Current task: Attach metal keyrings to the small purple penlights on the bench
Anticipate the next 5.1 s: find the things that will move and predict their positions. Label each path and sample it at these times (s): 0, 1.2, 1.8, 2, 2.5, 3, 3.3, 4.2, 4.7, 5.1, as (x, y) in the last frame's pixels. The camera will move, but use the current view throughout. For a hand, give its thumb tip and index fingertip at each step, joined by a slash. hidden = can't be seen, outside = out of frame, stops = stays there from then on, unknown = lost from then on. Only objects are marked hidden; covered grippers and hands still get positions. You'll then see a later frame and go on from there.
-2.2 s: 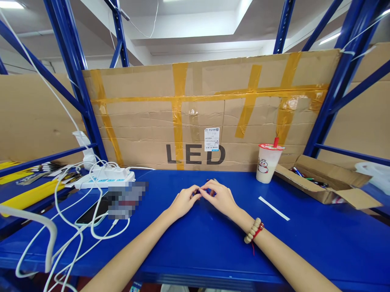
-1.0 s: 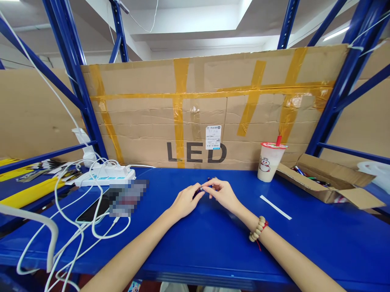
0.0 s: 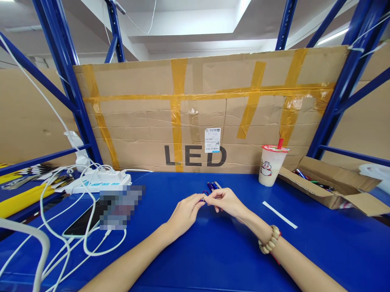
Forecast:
purple penlight: (203, 200) (206, 201) (200, 207) (198, 205) (199, 202) (199, 200) (200, 204) (198, 200) (198, 205) (197, 207)
left hand: (203, 201)/(209, 201) (211, 200)/(208, 210) (208, 205)/(207, 212) (206, 204)/(205, 207) (203, 201)/(207, 203) (204, 197)/(207, 203) (206, 203)/(208, 210) (202, 200)/(206, 200) (204, 205)/(204, 207) (205, 208)/(203, 210)

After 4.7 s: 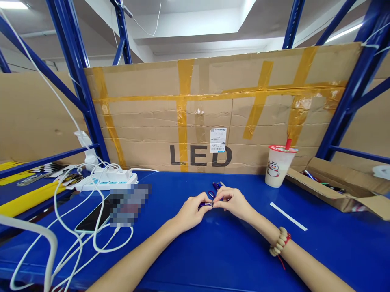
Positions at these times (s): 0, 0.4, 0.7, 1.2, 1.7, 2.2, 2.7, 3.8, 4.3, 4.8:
purple penlight: (205, 204) (204, 206) (205, 207) (204, 202) (206, 203) (208, 204) (208, 206) (205, 202) (199, 192) (195, 194)
purple penlight: (211, 195) (211, 195) (211, 195) (211, 195) (211, 195) (211, 195) (211, 195) (211, 195) (211, 195) (211, 203)
left hand: (211, 205)/(211, 207) (212, 207)/(210, 210) (213, 208)/(211, 211) (210, 202)/(213, 203) (211, 202)/(214, 208) (214, 204)/(216, 208) (213, 206)/(218, 211) (212, 200)/(216, 206) (207, 191)/(205, 195) (204, 195)/(199, 198)
right hand: (211, 203)/(213, 203) (212, 206)/(212, 208) (213, 204)/(214, 211) (211, 200)/(214, 205) (213, 200)/(213, 201) (213, 201)/(215, 203) (214, 204)/(215, 205) (214, 194)/(216, 198) (215, 202)/(213, 201) (211, 202)/(211, 204)

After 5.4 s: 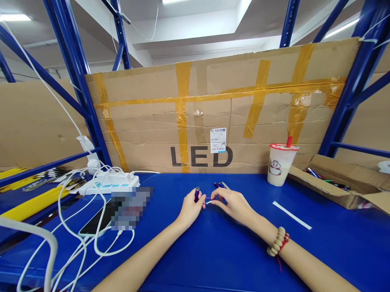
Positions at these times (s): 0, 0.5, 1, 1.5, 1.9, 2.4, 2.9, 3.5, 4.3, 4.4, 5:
purple penlight: (197, 195) (201, 198) (202, 199) (201, 197) (203, 199) (207, 204) (208, 203) (204, 200) (204, 200) (204, 200) (204, 204)
purple penlight: (211, 201) (215, 208) (216, 208) (215, 203) (218, 192) (214, 193) (212, 194) (211, 192) (211, 192) (211, 192) (213, 202)
left hand: (206, 194)/(200, 199) (208, 197)/(203, 203) (210, 197)/(203, 204) (210, 195)/(204, 202) (212, 198)/(206, 203) (211, 206)/(211, 204) (210, 211)/(210, 206) (209, 206)/(207, 202) (211, 207)/(207, 203) (210, 206)/(206, 203) (204, 206)/(206, 203)
right hand: (212, 202)/(211, 199) (210, 208)/(211, 210) (211, 208)/(211, 212) (210, 203)/(213, 211) (216, 192)/(213, 195) (214, 194)/(208, 194) (214, 193)/(208, 195) (214, 192)/(207, 192) (213, 193)/(206, 194) (213, 194)/(206, 194) (209, 203)/(203, 196)

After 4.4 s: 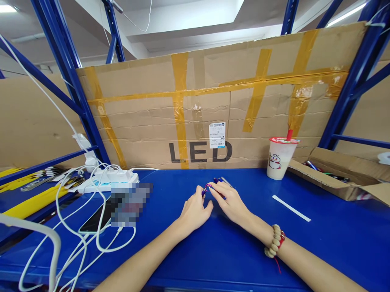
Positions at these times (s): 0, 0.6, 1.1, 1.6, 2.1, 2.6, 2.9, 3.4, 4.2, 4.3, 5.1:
purple penlight: (204, 195) (203, 199) (218, 194) (219, 195) hidden hidden hidden hidden hidden hidden hidden
purple penlight: (210, 187) (212, 198) (216, 192) (217, 192) hidden hidden hidden hidden hidden hidden hidden
right hand: (212, 189)/(205, 190) (208, 198)/(203, 192) (218, 195)/(216, 193) (217, 195)/(213, 192) (219, 194)/(216, 193) (216, 195)/(217, 195) (215, 197)/(216, 195) (218, 196)/(216, 193) (219, 193)/(215, 183) (219, 193)/(215, 183) (219, 194)/(214, 187)

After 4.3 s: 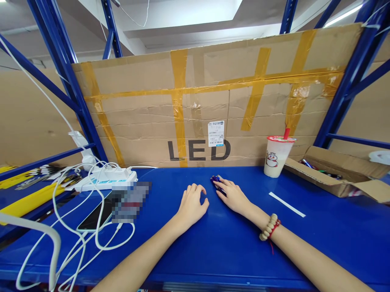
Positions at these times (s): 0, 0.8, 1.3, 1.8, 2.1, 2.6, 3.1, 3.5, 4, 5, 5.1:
bunch of purple penlights: (216, 181) (212, 183) (208, 187) (209, 190) (208, 192) (208, 192) (209, 193) (207, 197) (205, 196) (191, 193) (187, 188)
left hand: (205, 199)/(206, 196) (205, 199)/(206, 197) (206, 198)/(208, 189) (206, 199)/(209, 189) (206, 199)/(209, 189) (206, 199)/(209, 190) (208, 198)/(209, 188) (209, 202)/(210, 187) (210, 197)/(209, 198) (192, 194)/(190, 186) (186, 193)/(189, 183)
right hand: (218, 191)/(214, 181) (217, 191)/(212, 184) (211, 195)/(206, 188) (212, 191)/(210, 188) (215, 189)/(211, 186) (215, 190)/(210, 187) (213, 191)/(208, 188) (210, 193)/(206, 195) (217, 192)/(212, 191) (215, 196)/(210, 189) (216, 199)/(209, 191)

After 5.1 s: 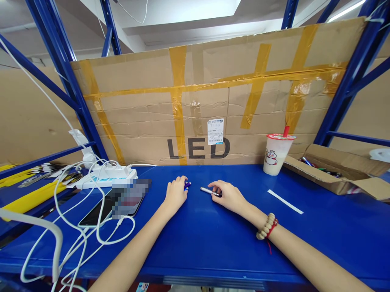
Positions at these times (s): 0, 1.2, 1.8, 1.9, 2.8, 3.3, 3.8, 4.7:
bunch of purple penlights: (186, 186) (166, 185) stops
left hand: (185, 190)/(188, 181) (205, 188)/(204, 189) (205, 185)/(205, 187) (206, 186)/(206, 188) (190, 175)/(197, 177) (191, 176)/(198, 178) stops
right hand: (215, 196)/(208, 188) (206, 191)/(203, 184) (211, 181)/(207, 184) (209, 183)/(204, 189) (206, 192)/(202, 190) (206, 192)/(204, 192) (205, 193)/(206, 196) (205, 194)/(207, 197)

